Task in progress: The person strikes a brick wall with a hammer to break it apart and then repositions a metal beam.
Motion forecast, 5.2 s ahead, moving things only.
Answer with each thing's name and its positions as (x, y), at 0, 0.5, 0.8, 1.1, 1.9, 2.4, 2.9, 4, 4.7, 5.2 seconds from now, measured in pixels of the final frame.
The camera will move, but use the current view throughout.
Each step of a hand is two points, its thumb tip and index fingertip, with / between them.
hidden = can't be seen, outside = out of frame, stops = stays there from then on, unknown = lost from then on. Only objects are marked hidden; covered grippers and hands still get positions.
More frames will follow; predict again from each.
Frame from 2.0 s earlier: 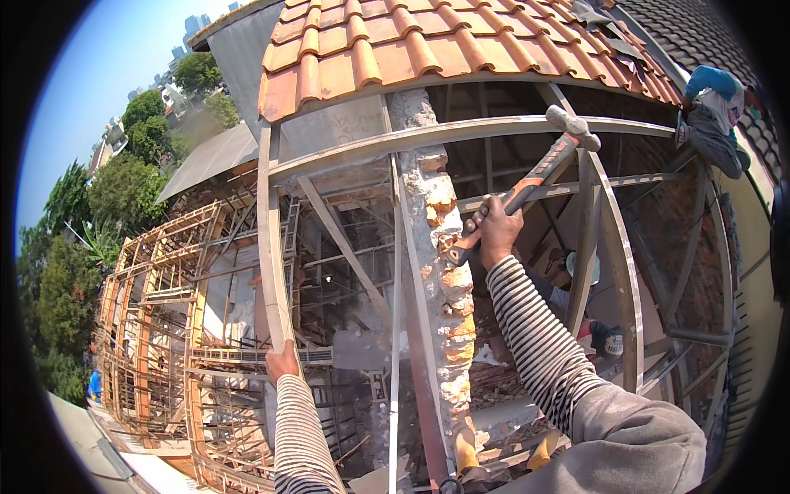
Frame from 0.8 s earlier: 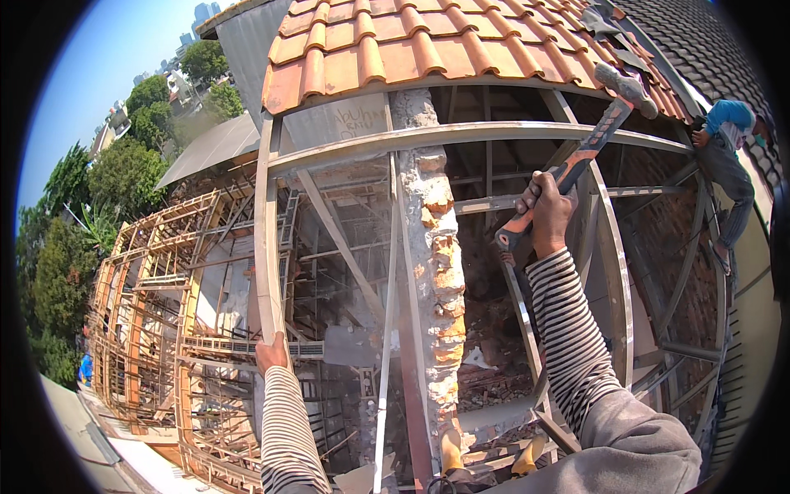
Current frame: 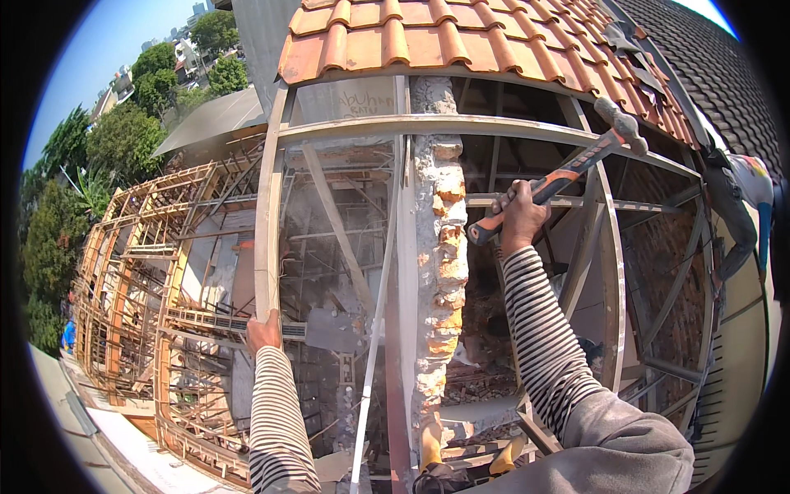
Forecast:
hammer with orange and black handle: (562, 177) (551, 169) (471, 212) (493, 220) (471, 214) (436, 204) (541, 280) (589, 325) (540, 308) (581, 303)
right hand: (519, 182)/(520, 186) (520, 189)/(526, 192) (455, 233)/(458, 234) (480, 246)/(485, 246) (456, 241)/(459, 241) (432, 234)/(437, 235) (522, 316)/(527, 317) (568, 324)/(569, 328) (527, 306)/(525, 312) (573, 301)/(572, 304)

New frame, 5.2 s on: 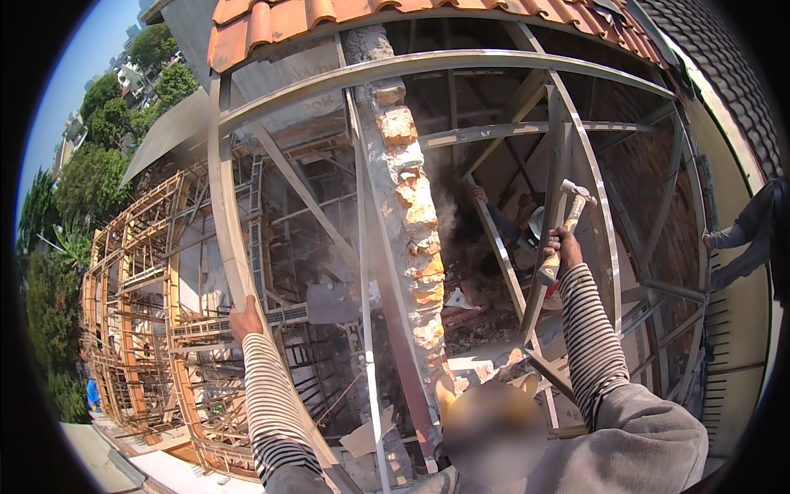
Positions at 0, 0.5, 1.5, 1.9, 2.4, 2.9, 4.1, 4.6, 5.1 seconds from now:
hammer with orange and black handle: (564, 230) (540, 237) (483, 251) (551, 233) (550, 236) (514, 245) (504, 267) (513, 268) (465, 321)
right hand: (555, 228)/(554, 233) (534, 247)/(534, 251) (480, 272)/(482, 276) (537, 232)/(537, 237) (545, 242)/(545, 248) (511, 259)/(512, 262) (499, 280)/(498, 283) (507, 277)/(505, 284) (466, 349)/(469, 350)

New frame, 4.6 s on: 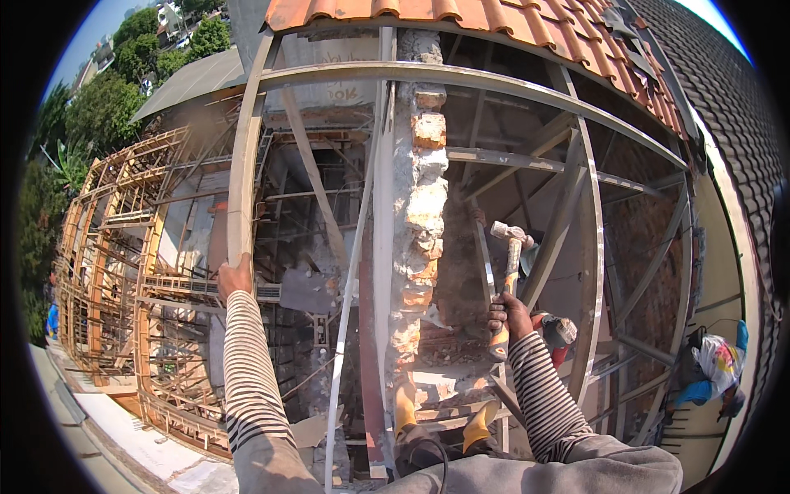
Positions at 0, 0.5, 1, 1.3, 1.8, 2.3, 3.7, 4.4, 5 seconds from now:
hammer with orange and black handle: (509, 287) (455, 326) (503, 398) (495, 430) (482, 423) (495, 407) (494, 414) (505, 420) (501, 420)
left hand: (246, 255)/(231, 266) (245, 253)/(231, 266) (243, 252)/(226, 260) (242, 253)/(227, 263) (240, 251)/(225, 265) (249, 249)/(230, 261) (479, 429)/(466, 387) (309, 413)/(271, 403) (272, 377)/(243, 375)
right hand: (501, 294)/(498, 300) (450, 353)/(453, 355) (496, 407)/(497, 410) (490, 445)/(497, 445) (480, 441)/(487, 439) (491, 431)/(502, 430) (493, 427)/(503, 421) (509, 425)/(521, 424) (507, 430)/(520, 425)

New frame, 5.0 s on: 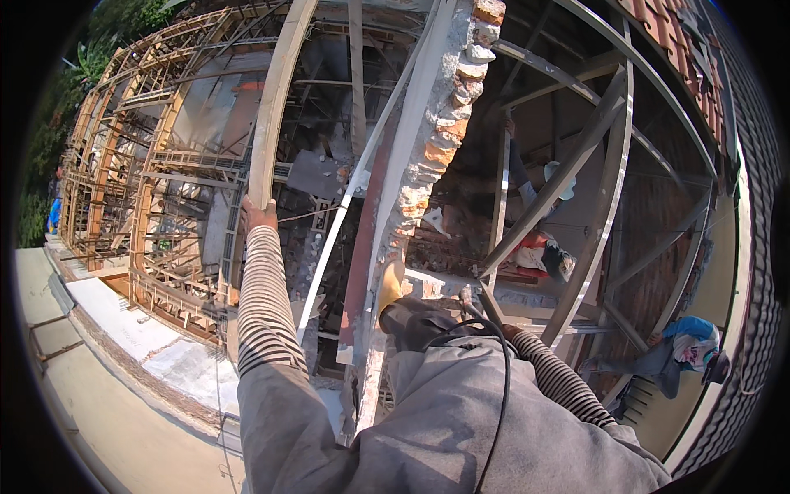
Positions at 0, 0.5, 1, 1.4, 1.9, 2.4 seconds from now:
hammer with orange and black handle: (484, 319) (472, 327) (503, 299) (546, 262) (492, 216) (476, 196)
left hand: (271, 202)/(242, 197) (271, 143)/(242, 127) (276, 107)/(255, 108) (273, 106)/(253, 118) (257, 109)/(235, 125) (254, 107)/(237, 123)
right hand: (489, 330)/(501, 332) (468, 345)/(473, 343) (496, 311)/(496, 319) (535, 255)/(533, 257) (481, 225)/(477, 228) (465, 200)/(459, 200)

